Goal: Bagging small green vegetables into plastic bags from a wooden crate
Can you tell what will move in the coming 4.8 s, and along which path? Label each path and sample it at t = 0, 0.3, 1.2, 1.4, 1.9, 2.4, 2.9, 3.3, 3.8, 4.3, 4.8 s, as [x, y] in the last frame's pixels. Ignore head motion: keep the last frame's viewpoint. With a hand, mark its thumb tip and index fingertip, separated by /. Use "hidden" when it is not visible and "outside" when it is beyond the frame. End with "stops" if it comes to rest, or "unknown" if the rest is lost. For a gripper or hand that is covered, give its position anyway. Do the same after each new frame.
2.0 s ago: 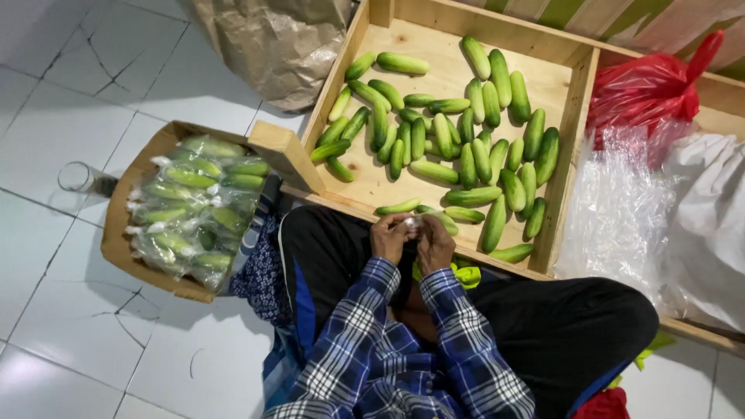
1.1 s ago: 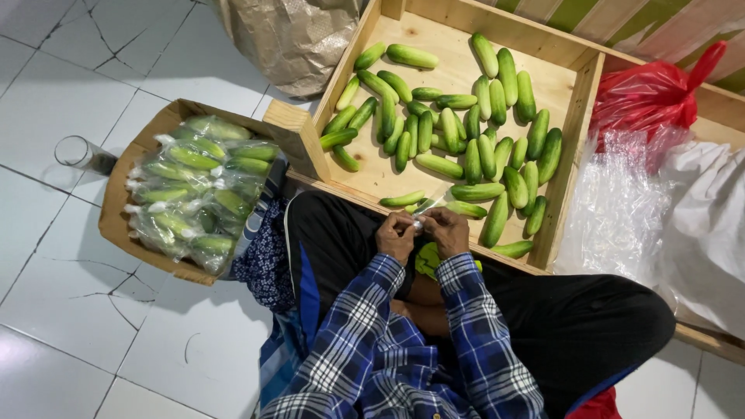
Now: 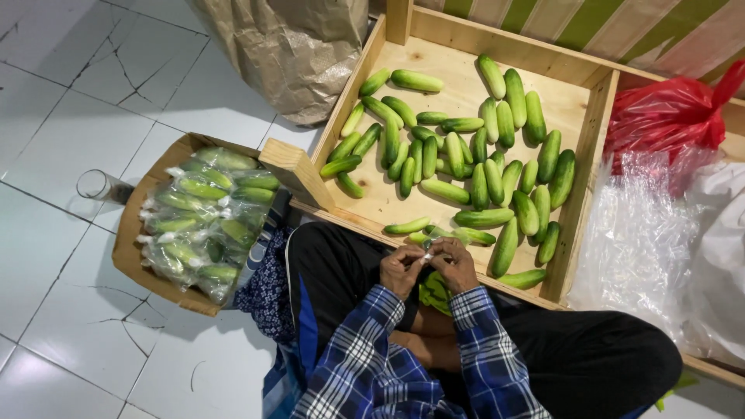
cucumber in a knotted clear bag: [438, 236] [435, 236] [431, 240] [430, 239] [430, 239] [429, 241] [429, 243] [437, 241] [437, 240] [427, 251] [330, 263]
left hand: [426, 258]/[424, 253] [426, 256]/[426, 253] [424, 248]/[421, 244] [421, 249]/[416, 243] [424, 247]/[425, 248] [421, 253]/[420, 252] [420, 253]/[418, 252] [415, 251]/[413, 251] [411, 252]/[410, 249] [423, 250]/[422, 249] [301, 248]/[305, 248]
right hand: [426, 257]/[428, 252] [427, 256]/[428, 254] [434, 247]/[430, 246] [426, 253]/[426, 247] [430, 246]/[428, 245] [426, 245]/[427, 245] [428, 250]/[427, 245] [420, 254]/[421, 244] [425, 252]/[422, 245] [432, 251]/[432, 231] [364, 269]/[372, 243]

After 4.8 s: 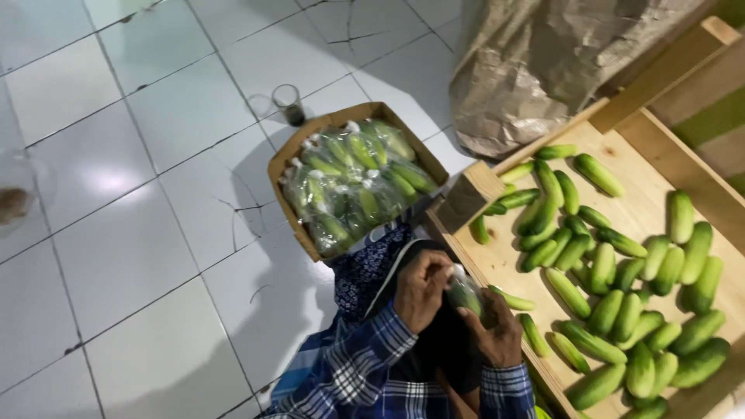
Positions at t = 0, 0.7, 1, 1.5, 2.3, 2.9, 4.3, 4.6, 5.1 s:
cucumber in a knotted clear bag: [466, 296] [327, 205] [301, 192] [303, 188] [306, 192] [322, 200] stops
slender pale green cucumber: [512, 300] [512, 300] [512, 300] [512, 300] [512, 300] [512, 300] [539, 304] [543, 309] [554, 361]
neon yellow-green cloth: [501, 373] [501, 373] [501, 373] [501, 373] [501, 373] [501, 373] [484, 361] [477, 358] [575, 357]
left hand: [449, 266]/[447, 267] [299, 170]/[299, 170] [274, 160]/[275, 162] [281, 158]/[270, 157] [346, 196]/[346, 191] [510, 277]/[516, 269] [537, 301]/[538, 300] [540, 304]/[542, 303] [565, 361]/[576, 348]
right hand: [461, 311]/[482, 293] [339, 224]/[348, 211] [315, 222]/[318, 201] [321, 218]/[323, 202] [406, 254]/[403, 244] [535, 307]/[543, 297] [490, 373]/[505, 362] [487, 378]/[494, 367] [558, 399]/[577, 381]

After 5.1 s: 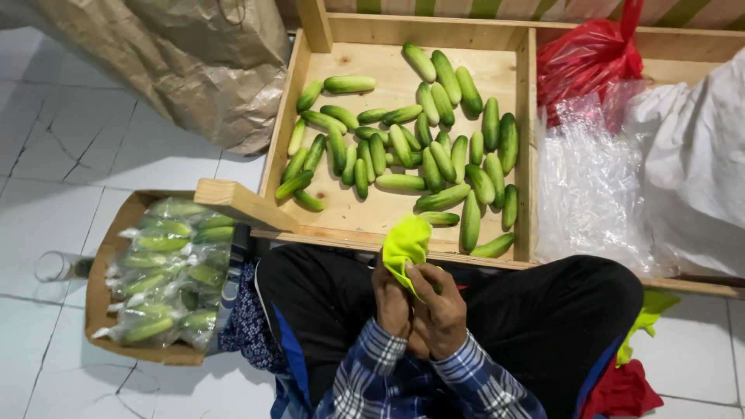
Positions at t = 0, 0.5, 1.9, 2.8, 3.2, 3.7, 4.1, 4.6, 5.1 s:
slender pale green cucumber: [399, 263] hidden [418, 299] [436, 281] [438, 266] [431, 269] [425, 272] [419, 276] hidden
neon yellow-green cloth: [406, 247] [428, 250] [422, 267] [441, 244] [444, 232] [417, 240] [405, 253] [427, 241] [423, 246]
left hand: [403, 257]/[406, 238] [416, 267]/[418, 254] [418, 276]/[415, 276] [432, 258]/[435, 256] [434, 245]/[438, 236] [411, 251]/[431, 239] [410, 248]/[414, 225] [411, 249]/[423, 236] [423, 254]/[423, 238]
right hand: [418, 288]/[410, 267] [448, 301]/[438, 267] [433, 293]/[439, 268] [457, 272]/[453, 249] [467, 271]/[458, 234] [441, 281]/[421, 246] [411, 291]/[407, 263] [443, 274]/[443, 244] [442, 274]/[437, 242]

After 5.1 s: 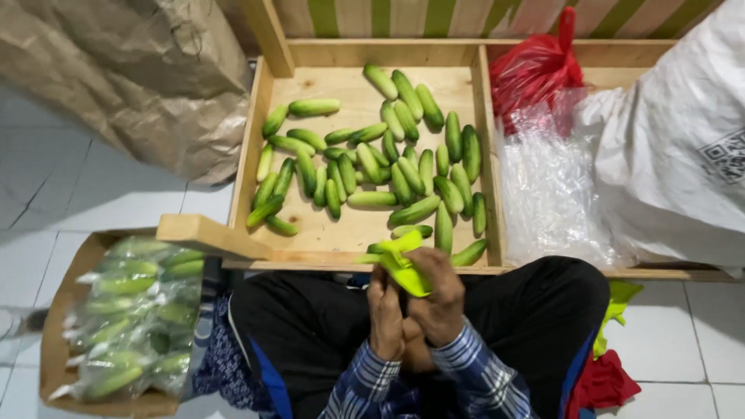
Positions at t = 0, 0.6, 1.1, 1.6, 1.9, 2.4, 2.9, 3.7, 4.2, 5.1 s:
slender pale green cucumber: hidden hidden hidden [383, 271] [387, 266] [488, 216] [514, 211] [512, 213] [474, 214] [401, 246]
neon yellow-green cloth: [399, 261] [373, 274] [390, 261] [402, 290] [411, 299] [396, 298] stops
small clear plastic bag: hidden hidden hidden hidden hidden hidden hidden [538, 190] [501, 164] [378, 206]
left hand: [400, 268]/[399, 252] [377, 272]/[381, 257] [385, 267]/[393, 256] [370, 259]/[386, 265] [379, 255]/[391, 263] [491, 201]/[487, 205] [526, 198]/[513, 206] [524, 201]/[512, 209] [475, 201]/[483, 198] [392, 251]/[400, 241]
right hand: [420, 286]/[411, 255] [375, 304]/[372, 278] [409, 310]/[404, 267] [413, 308]/[396, 280] [417, 290]/[412, 274] [537, 208]/[540, 203] [533, 215]/[528, 193] [549, 191]/[552, 187] [521, 201]/[510, 188] [405, 249]/[404, 247]

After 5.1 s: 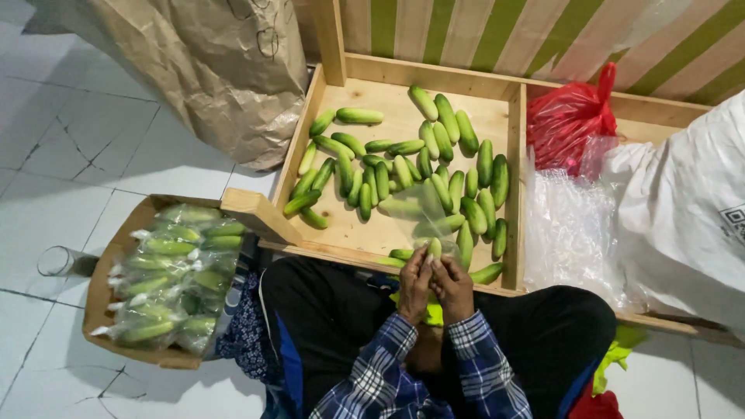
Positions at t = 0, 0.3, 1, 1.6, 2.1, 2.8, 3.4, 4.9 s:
slender pale green cucumber: [434, 253] [443, 261] [482, 241] [466, 250] [452, 269] [444, 260] [426, 249] [431, 261]
small clear plastic bag: [417, 212] [411, 208] [426, 218] [425, 231] [428, 219] [423, 257] [426, 245] [438, 254]
left hand: [426, 255]/[433, 248] [419, 249]/[427, 228] [393, 247]/[407, 227] [408, 242]/[411, 245] [394, 263]/[405, 233] [404, 244]/[402, 249] [419, 225]/[422, 223] [430, 236]/[430, 238]
right hand: [437, 256]/[435, 255] [453, 251]/[439, 250] [456, 240]/[468, 234] [435, 246]/[446, 238] [429, 261]/[439, 250] [453, 272]/[451, 248] [438, 247]/[431, 234] [469, 245]/[472, 242]

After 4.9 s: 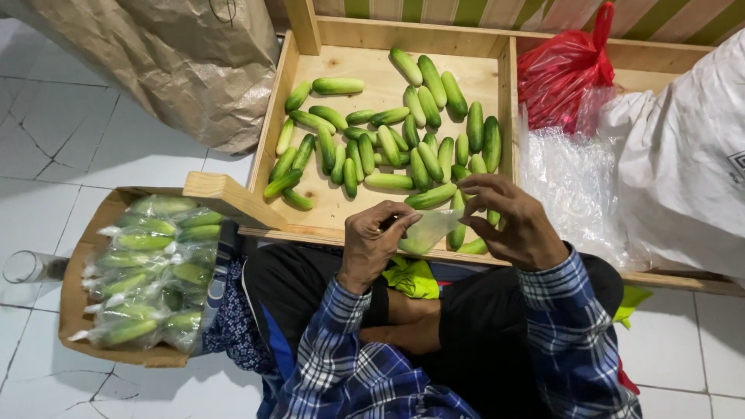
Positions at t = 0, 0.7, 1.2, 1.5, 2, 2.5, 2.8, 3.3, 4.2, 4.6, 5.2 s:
slender pale green cucumber: [420, 239] [418, 235] [424, 230] [423, 237] [436, 240] [429, 256] [427, 260] hidden hidden [406, 288] [398, 282]
small clear plastic bag: [427, 230] [425, 228] [429, 228] [427, 233] [437, 234] [432, 249] [432, 253] [431, 272] [446, 261] [415, 269] [408, 268]
left hand: [417, 212]/[417, 214] [412, 212]/[412, 212] [422, 218]/[418, 216] [417, 218]/[414, 215] [433, 229]/[436, 226] [448, 230]/[440, 234] [437, 230]/[437, 245] [437, 264]/[424, 232] [437, 257]/[439, 263] [424, 237]/[422, 245] [434, 241]/[432, 244]
right hand: [459, 218]/[462, 214] [453, 211]/[456, 200] [461, 217]/[461, 205] [458, 222]/[465, 210] [451, 224]/[458, 216] [442, 242]/[444, 233] [446, 256]/[445, 246] [438, 270]/[436, 255] [455, 256]/[459, 245] [437, 249]/[438, 232] [434, 243]/[436, 234]

